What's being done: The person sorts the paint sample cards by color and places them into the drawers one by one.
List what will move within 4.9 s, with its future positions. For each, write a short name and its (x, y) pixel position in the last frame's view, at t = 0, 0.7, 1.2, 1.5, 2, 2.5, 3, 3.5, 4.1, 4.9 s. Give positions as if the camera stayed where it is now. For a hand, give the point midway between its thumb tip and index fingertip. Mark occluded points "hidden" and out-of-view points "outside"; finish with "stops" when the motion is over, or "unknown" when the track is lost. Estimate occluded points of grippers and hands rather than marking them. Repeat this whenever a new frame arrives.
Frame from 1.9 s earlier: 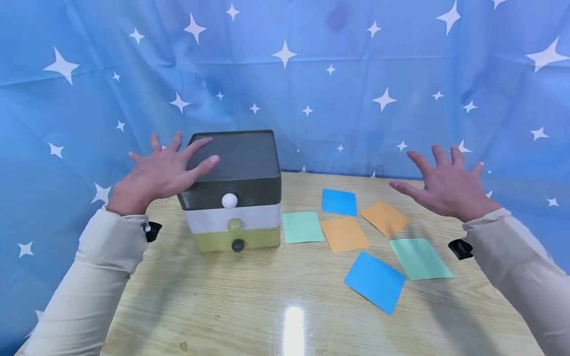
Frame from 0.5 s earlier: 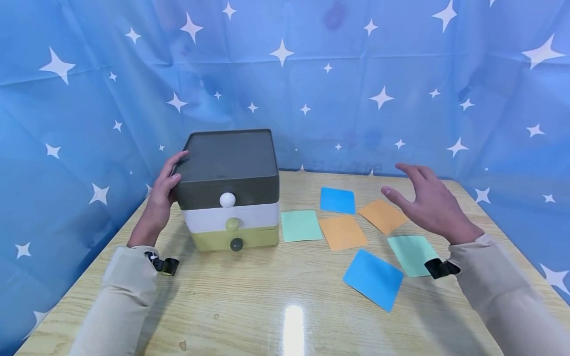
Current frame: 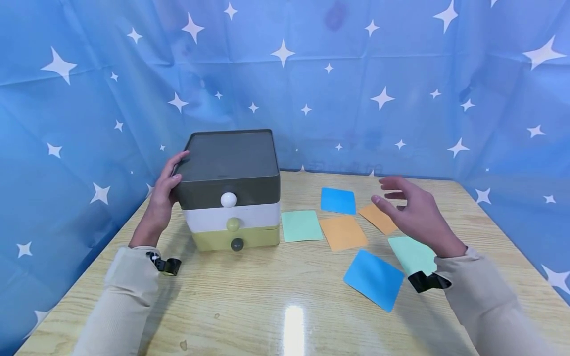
dark gray drawer with white knob: (228, 192) (228, 192) (228, 192) (228, 192) (228, 192) (228, 192) (227, 197) (226, 210) (222, 221) (222, 223)
right hand: (384, 191) (345, 208) (304, 221) (272, 222) (245, 211) (230, 204) (228, 207) (226, 230) (222, 257) (243, 289)

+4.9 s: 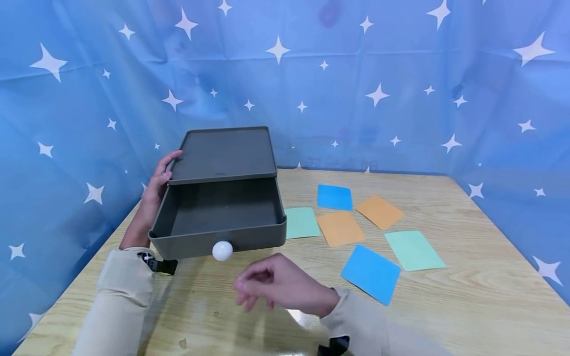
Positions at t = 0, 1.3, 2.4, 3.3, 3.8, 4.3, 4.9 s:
light green paint sample card: (300, 222) (300, 226) (308, 217) (319, 199) (314, 191) (296, 186) (252, 201)
right hand: (243, 287) (299, 228) (314, 224) (323, 207) (318, 198) (299, 196) (258, 209)

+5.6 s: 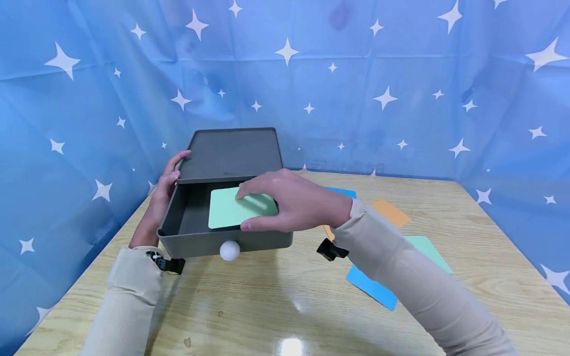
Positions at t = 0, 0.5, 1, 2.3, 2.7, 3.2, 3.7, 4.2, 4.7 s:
light green paint sample card: (427, 252) (427, 252) (427, 252) (427, 252) (421, 256) (420, 254) (413, 241) (399, 231) (379, 216)
right hand: (248, 214) (246, 211) (249, 209) (412, 249) (426, 264) (423, 261) (413, 249) (399, 232) (380, 215)

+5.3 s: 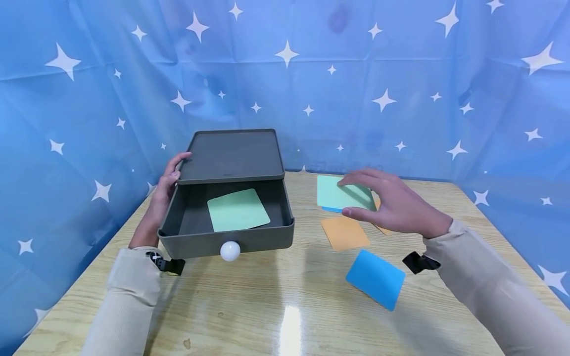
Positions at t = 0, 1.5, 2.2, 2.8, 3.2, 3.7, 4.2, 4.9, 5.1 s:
light green paint sample card: (345, 194) (278, 193) (261, 200) (249, 205) (241, 205) (239, 210) stops
right hand: (348, 199) (282, 201) (266, 207) (255, 211) (248, 212) (249, 212) (235, 234) (233, 256) (235, 253)

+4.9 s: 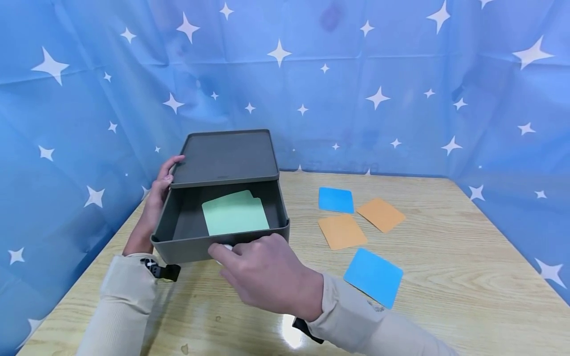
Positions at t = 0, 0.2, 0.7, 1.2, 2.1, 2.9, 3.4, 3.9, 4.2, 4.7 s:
dark gray drawer with white knob: (222, 225) (222, 225) (222, 224) (222, 213) (227, 193) stops
white drawer with green knob: hidden hidden hidden hidden (226, 219) (226, 219) (231, 218) (231, 222) (230, 229) (231, 243)
right hand: (227, 259) (229, 256) (227, 253) (229, 229) (238, 204) (245, 226) (242, 226) (242, 230) (241, 242) (241, 269)

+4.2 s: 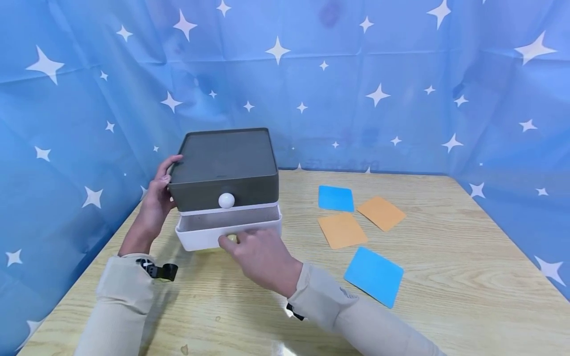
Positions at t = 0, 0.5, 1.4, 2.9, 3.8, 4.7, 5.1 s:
white drawer with green knob: (229, 229) (229, 243) stops
orange paint sample card: (342, 230) (342, 230) (342, 230) (338, 230) (339, 230) (334, 228) (332, 221)
right hand: (240, 242) (240, 269) (241, 276) (335, 234) (338, 233) (339, 234) (340, 229)

